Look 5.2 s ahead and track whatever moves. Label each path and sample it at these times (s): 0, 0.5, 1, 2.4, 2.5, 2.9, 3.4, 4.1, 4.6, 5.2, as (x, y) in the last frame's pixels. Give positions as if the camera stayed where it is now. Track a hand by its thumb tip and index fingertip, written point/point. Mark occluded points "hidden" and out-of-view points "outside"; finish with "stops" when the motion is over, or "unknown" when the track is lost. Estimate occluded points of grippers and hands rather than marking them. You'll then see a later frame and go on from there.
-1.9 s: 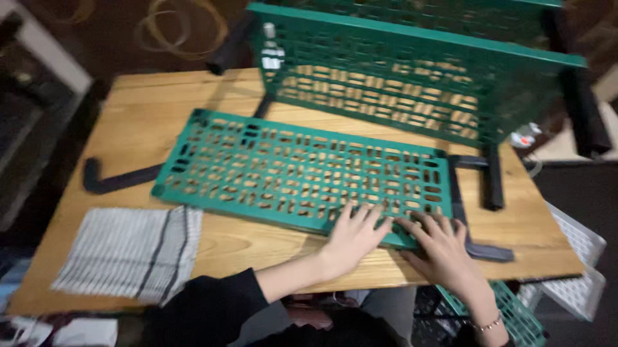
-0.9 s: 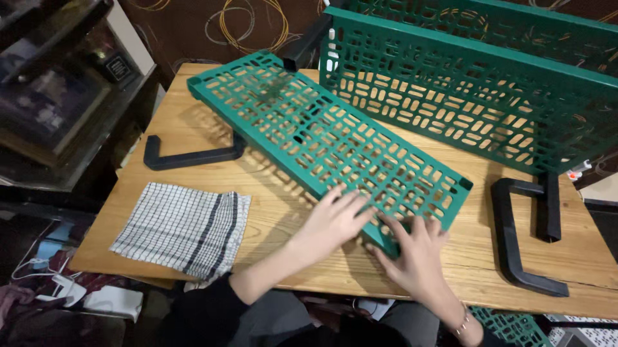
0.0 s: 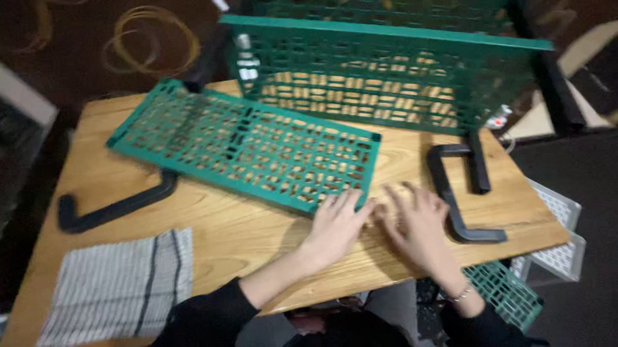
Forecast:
green perforated shelf panel: (249, 147) (239, 160) stops
black U-shaped handle: (445, 196) (437, 201) (303, 191) (74, 252) (72, 259) (90, 271) (97, 253) (105, 254) (107, 256) (101, 255)
black U-shaped handle: (121, 207) (121, 207) (121, 207) (69, 262) (67, 269) (81, 282) (87, 267) (97, 267) (96, 268) (90, 266)
checkered cloth: (121, 287) (121, 287) (121, 287) (121, 287) (121, 287) (121, 287) (121, 329) (113, 335) stops
left hand: (354, 228)/(369, 202) (438, 206)/(448, 199) (305, 204)/(316, 184) (73, 267)/(67, 247) (67, 279)/(65, 256) (78, 295)/(53, 268) (92, 332)/(75, 313) (97, 274)/(71, 250) (100, 272)/(88, 247) (103, 268)/(98, 244)
right hand: (381, 217)/(388, 186) (440, 231)/(454, 211) (331, 223)/(331, 193) (96, 261)/(80, 241) (92, 272)/(76, 249) (112, 282)/(103, 258) (123, 264)/(116, 240) (121, 262)/(112, 245) (129, 268)/(104, 242) (159, 250)/(126, 218)

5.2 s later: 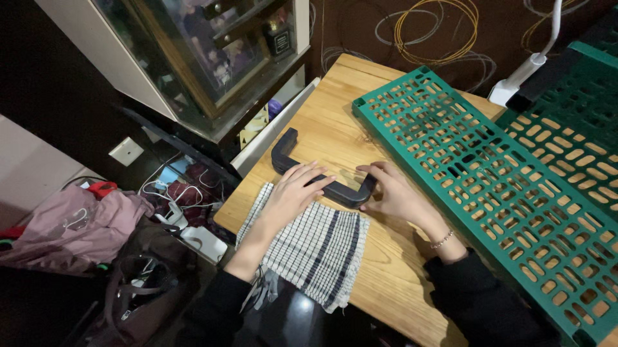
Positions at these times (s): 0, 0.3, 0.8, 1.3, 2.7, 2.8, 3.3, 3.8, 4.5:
left hand: (322, 194)/(333, 176) (316, 189)/(326, 172) (316, 186)/(324, 170) (316, 188)/(325, 170) outside outside outside outside outside
right hand: (362, 211)/(358, 169) (354, 202)/(360, 165) (354, 204)/(360, 165) (353, 203)/(362, 163) outside outside outside outside outside

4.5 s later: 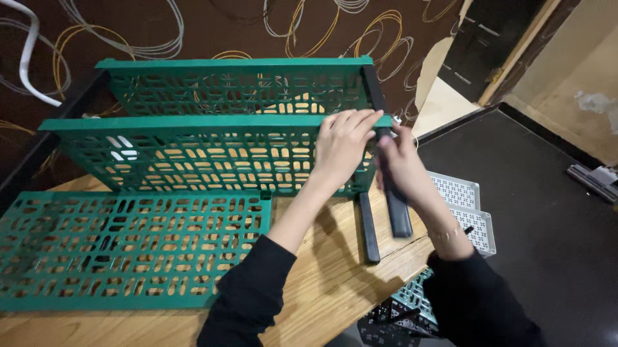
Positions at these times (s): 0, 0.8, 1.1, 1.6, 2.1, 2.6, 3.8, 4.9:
black square tube: (394, 188) (336, 250) (331, 251) (339, 256) (339, 256) (339, 256) (334, 238) (326, 212)
black square tube: (368, 227) (368, 227) (368, 227) (373, 215) (372, 211) (367, 222) (330, 236) (311, 232)
left hand: (372, 135)/(379, 113) (318, 213)/(321, 192) (320, 219)/(321, 197) (358, 186)/(376, 162) (356, 185)/(376, 169) (356, 179)/(380, 164) (338, 224)/(327, 219) (352, 247)/(341, 205)
right hand: (382, 140)/(392, 122) (320, 217)/(335, 213) (329, 209)/(343, 203) (363, 189)/(377, 184) (361, 192)/(377, 178) (356, 197)/(371, 179) (328, 203)/(341, 197) (342, 213)/(345, 192)

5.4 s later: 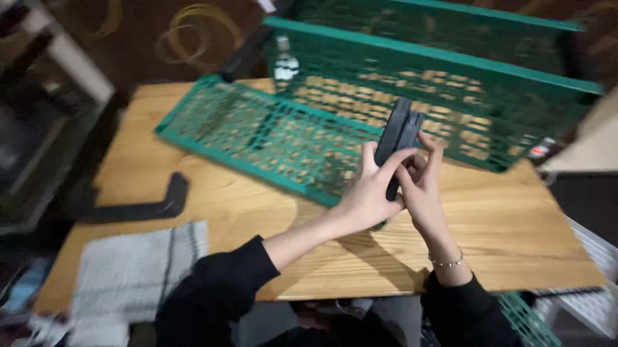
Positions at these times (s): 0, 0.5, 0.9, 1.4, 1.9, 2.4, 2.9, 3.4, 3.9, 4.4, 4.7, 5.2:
black square tube: (389, 145) (163, 190) (64, 195) (78, 185) (92, 191) (99, 188) (86, 197) (91, 201) (78, 203) (106, 190) stops
black square tube: (404, 154) (161, 196) (49, 191) (65, 177) (79, 183) (88, 181) (76, 191) (83, 195) (71, 196) (103, 183) stops
left hand: (403, 199)/(413, 148) (220, 221)/(186, 165) (85, 208)/(61, 194) (81, 216)/(77, 212) (84, 213)/(84, 215) (87, 212)/(86, 212) (98, 210)/(78, 204) (96, 211)/(71, 202) (90, 212)/(71, 202) (197, 205)/(194, 185) (283, 209)/(285, 193) (344, 182)/(348, 159)
right hand: (397, 166)/(418, 133) (194, 196)/(194, 146) (120, 200)/(78, 174) (126, 185)/(92, 168) (128, 189)/(96, 170) (138, 196)/(109, 175) (127, 198)/(97, 183) (132, 199)/(107, 191) (121, 201)/(85, 181) (210, 201)/(200, 179) (295, 203)/(291, 184) (350, 176)/(351, 150)

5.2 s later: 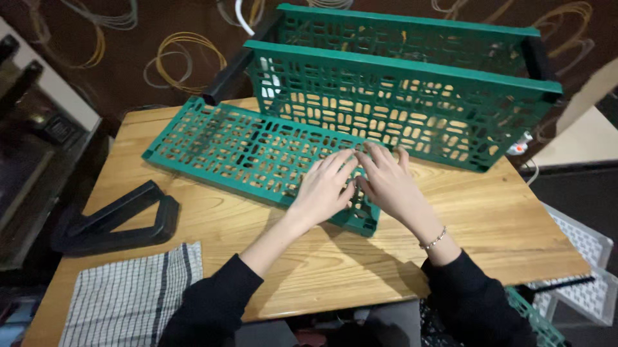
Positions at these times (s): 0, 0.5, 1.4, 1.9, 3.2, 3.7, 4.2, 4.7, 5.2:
black square tube: (228, 75) (228, 75) (246, 86) (241, 97) (235, 120) (141, 178) (106, 202) (119, 209) (118, 204)
left hand: (353, 184)/(355, 160) (276, 139)/(269, 116) (257, 123)/(240, 98) (262, 119)/(239, 100) (251, 138)/(232, 120) (140, 189)/(124, 170) (87, 221)/(76, 217) (106, 219)/(98, 220) (116, 216)/(103, 217)
right hand: (359, 178)/(357, 151) (291, 143)/(284, 110) (267, 95)/(273, 99) (273, 92)/(261, 64) (267, 106)/(256, 88) (187, 182)/(166, 163) (138, 199)/(118, 188) (134, 203)/(129, 200) (129, 194)/(126, 178)

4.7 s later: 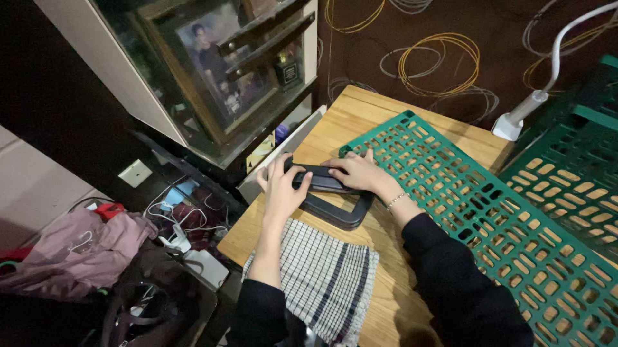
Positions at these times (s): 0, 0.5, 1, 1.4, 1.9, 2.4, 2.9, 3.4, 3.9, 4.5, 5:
green perforated shelf panel: (488, 227) (488, 227) (488, 227) (488, 227) (497, 246) (522, 232) (516, 208) (464, 160) (459, 158) (451, 156) (440, 157)
black square tube: (321, 173) (321, 168) (322, 179) (334, 178) (330, 186) (330, 186) (330, 186) (330, 186) (330, 186) (330, 186) (330, 180)
left hand: (310, 176)/(303, 172) (317, 178)/(306, 172) (318, 180)/(305, 172) (349, 188)/(339, 173) (449, 301)/(481, 290) (462, 252)/(497, 244) (510, 230)/(506, 188) (429, 219)/(422, 186) (464, 263)/(468, 222) (451, 261)/(452, 212) (343, 185)/(340, 173)
right hand: (331, 173)/(324, 166) (332, 165)/(336, 149) (350, 174)/(347, 158) (426, 267)/(422, 230) outside/(520, 323) outside/(567, 322) (524, 220)/(540, 215) (492, 173)/(502, 155) (481, 202)/(484, 168) (457, 228)/(473, 177) (423, 231)/(428, 181)

